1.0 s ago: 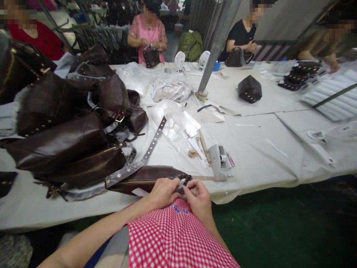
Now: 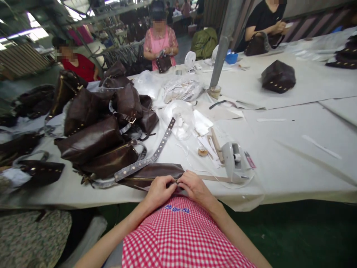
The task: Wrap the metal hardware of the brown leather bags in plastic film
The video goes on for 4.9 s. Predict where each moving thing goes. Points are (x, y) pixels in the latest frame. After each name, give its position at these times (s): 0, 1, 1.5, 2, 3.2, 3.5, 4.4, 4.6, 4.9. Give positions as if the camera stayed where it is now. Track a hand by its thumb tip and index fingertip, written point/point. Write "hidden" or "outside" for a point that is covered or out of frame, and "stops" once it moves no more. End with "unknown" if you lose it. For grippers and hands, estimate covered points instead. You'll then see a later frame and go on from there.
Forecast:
brown leather bag with film-covered straps: (151, 177) (158, 173) (157, 173) (158, 176) (155, 179) (153, 180) (152, 182) (150, 180) (146, 177)
left hand: (175, 185)/(176, 189) (179, 193)/(176, 190) (185, 187)/(178, 188) (183, 183)/(180, 185) (183, 202)/(178, 197) (176, 210)/(172, 205) (178, 205)/(180, 202) (174, 204)/(175, 202) (177, 181)/(178, 184)
right hand: (179, 184)/(178, 187) (183, 185)/(181, 189) (182, 185)/(182, 191) (193, 190)/(187, 177) (192, 183)/(194, 187) (190, 182)/(193, 186) (187, 181)/(190, 183) (186, 182)/(188, 181) (184, 190)/(183, 169)

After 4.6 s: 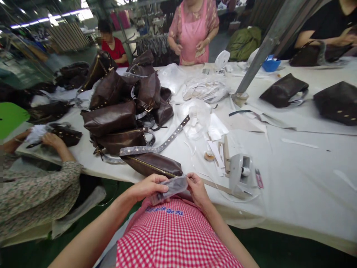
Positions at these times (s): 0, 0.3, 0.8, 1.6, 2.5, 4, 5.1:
brown leather bag with film-covered straps: (153, 165) (150, 161) (150, 165) (150, 167) (152, 168) (151, 166) (155, 154)
left hand: (170, 191)/(171, 191) (178, 172)/(178, 175) (179, 170)/(179, 172) (183, 175)/(181, 173) (182, 177)/(184, 176) (186, 176)/(188, 164) (175, 171)/(179, 174)
right hand: (186, 177)/(187, 178) (182, 184)/(186, 165) (198, 170)/(195, 171) (197, 173)/(195, 171) (199, 174)/(196, 174) (199, 166)/(193, 161) (185, 180)/(191, 158)

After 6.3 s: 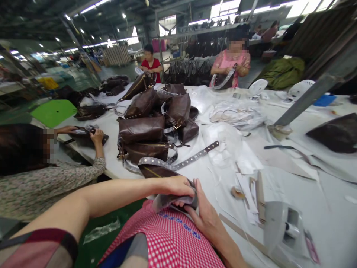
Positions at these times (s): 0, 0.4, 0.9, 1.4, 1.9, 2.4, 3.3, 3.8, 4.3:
brown leather bag with film-covered straps: (165, 176) (173, 190) (173, 180) (172, 181) (172, 177) (171, 181) (165, 177) (163, 175) (170, 173)
left hand: (192, 198)/(187, 204) (210, 197)/(205, 206) (187, 204)/(190, 203) (200, 206)/(203, 206) (196, 197)/(199, 198) (164, 165)/(159, 165) (148, 167)/(155, 161) (163, 165)/(165, 163) (173, 163)/(176, 158)
right hand: (187, 205)/(195, 182) (209, 202)/(210, 185) (210, 195)/(210, 186) (210, 192)/(218, 184) (211, 196)/(207, 181) (214, 207)/(204, 183) (185, 145)/(182, 145) (171, 143)/(173, 141) (176, 145)/(176, 146)

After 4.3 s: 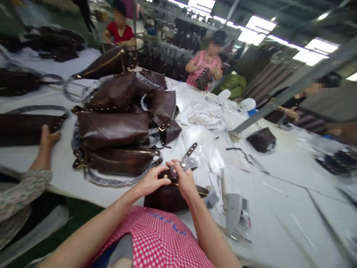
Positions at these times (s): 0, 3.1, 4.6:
brown leather bag with film-covered straps: (172, 197) (182, 198) (179, 195)
left hand: (173, 183)/(174, 175) (167, 157)/(167, 159) (163, 158)/(166, 157)

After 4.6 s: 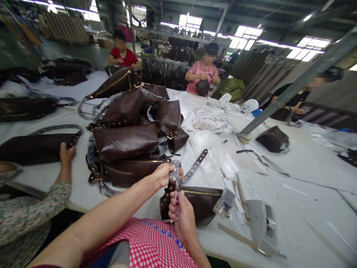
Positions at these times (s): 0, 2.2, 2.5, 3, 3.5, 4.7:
brown leather bag with film-covered straps: (196, 204) (217, 207) (231, 214) (218, 216) (227, 219) (227, 219)
pink thread snips: (177, 201) (312, 240) hidden hidden hidden (326, 253)
left hand: (174, 167)/(177, 165) (197, 178)/(190, 178) (222, 184)/(213, 185) (206, 199)/(204, 193) (231, 206)/(232, 196) (231, 201)/(225, 195)
right hand: (181, 190)/(173, 195) (304, 229)/(303, 232) (230, 185)/(221, 171) (227, 189)/(237, 192) (235, 193)/(244, 202) (236, 181)/(228, 185)

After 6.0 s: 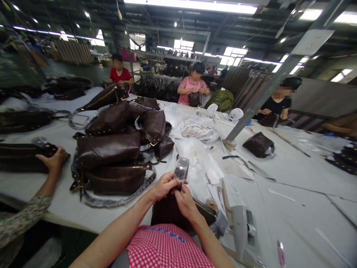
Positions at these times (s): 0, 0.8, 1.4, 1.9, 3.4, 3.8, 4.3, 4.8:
left hand: (181, 181)/(184, 181) (176, 191)/(181, 185) (186, 192)/(187, 189) (184, 190)/(186, 186) (181, 185)/(179, 183) (181, 183)/(179, 182) (181, 182)/(179, 183) (179, 189)/(178, 186)
right hand: (173, 187)/(170, 190) (189, 170)/(182, 170) (193, 173)/(190, 173) (187, 180)/(186, 182) (182, 184)/(181, 189) (182, 184)/(180, 189) (182, 185)/(181, 190) (196, 172)/(188, 169)

